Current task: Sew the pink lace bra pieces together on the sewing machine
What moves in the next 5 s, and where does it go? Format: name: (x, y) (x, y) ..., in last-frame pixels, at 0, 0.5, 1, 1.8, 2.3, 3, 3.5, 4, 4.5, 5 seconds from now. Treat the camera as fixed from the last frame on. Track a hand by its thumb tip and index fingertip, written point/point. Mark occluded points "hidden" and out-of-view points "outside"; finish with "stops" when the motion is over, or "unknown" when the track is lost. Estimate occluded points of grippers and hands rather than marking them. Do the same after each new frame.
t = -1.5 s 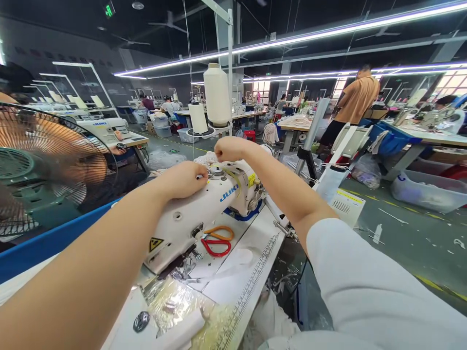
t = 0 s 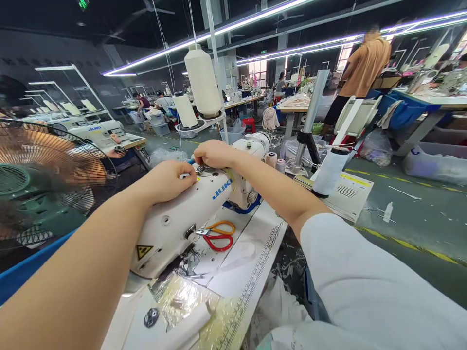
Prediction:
red and orange scissors: (217, 235) (213, 239) (218, 233) (225, 201) (244, 229) (233, 230) (238, 232) stops
bobbin of white thread: (182, 176) (185, 177) (176, 164) (180, 164) (126, 140) (120, 136) hidden hidden hidden outside
left hand: (196, 179)/(192, 184) (196, 179)/(192, 184) (192, 167)/(188, 168) (192, 166)/(189, 168) (142, 133)/(144, 136) (132, 121)/(122, 122) outside outside outside unknown
right hand: (207, 159)/(199, 166) (217, 238)/(215, 233) (229, 239)/(225, 235) (228, 178)/(217, 211) (235, 240)/(239, 224) (241, 214)/(247, 221) outside outside outside outside

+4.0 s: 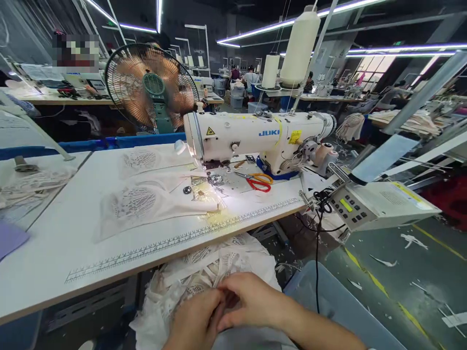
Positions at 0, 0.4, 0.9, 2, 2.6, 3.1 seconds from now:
bobbin of white thread: hidden hidden (212, 300) (237, 256) (228, 256) hidden
metal bobbin case: (188, 190) (188, 190) (188, 190) (232, 266) (226, 269) (227, 266)
left hand: (221, 301)/(218, 319) (218, 305)/(225, 278) unknown
right hand: (211, 345)/(216, 312) (211, 314)/(217, 303) (214, 304)/(221, 310) (237, 259)/(233, 267) (236, 263)/(225, 256) (234, 264)/(225, 256)

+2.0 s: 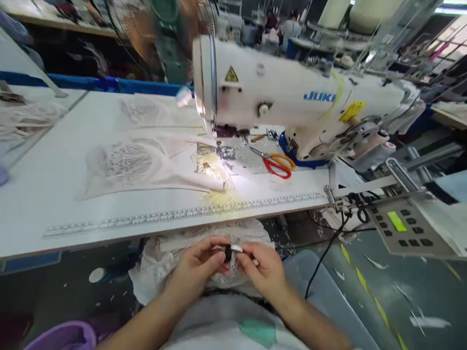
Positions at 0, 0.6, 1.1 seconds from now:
bobbin of white thread: (236, 249) (226, 247) hidden
right hand: (235, 255)/(229, 258) (233, 257)/(222, 244) (232, 257)/(221, 245)

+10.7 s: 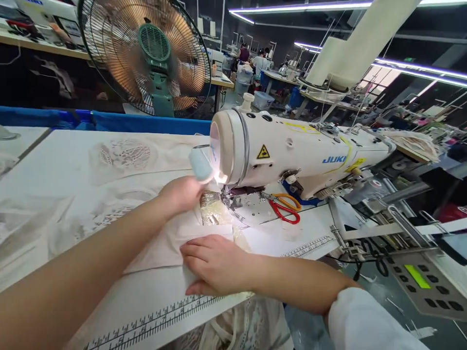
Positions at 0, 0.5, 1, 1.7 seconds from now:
pink lace bra piece: (142, 243) (137, 227) (177, 204) (138, 221)
left hand: (203, 191)/(205, 195) (215, 210)/(214, 216) (208, 228)/(218, 222) (212, 224)/(218, 223)
right hand: (179, 301)/(183, 262) (184, 303)/(191, 270) (184, 299)/(191, 272) (183, 322)/(187, 277)

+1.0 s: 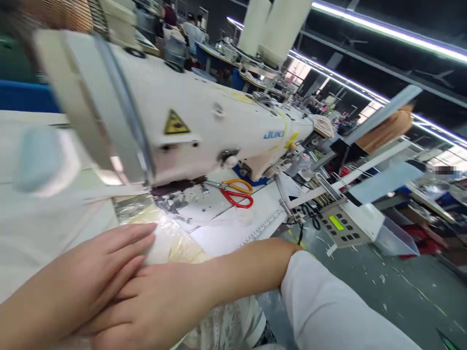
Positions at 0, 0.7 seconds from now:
pink lace bra piece: (44, 243) outside
right hand: outside/(106, 338) outside/(99, 349)

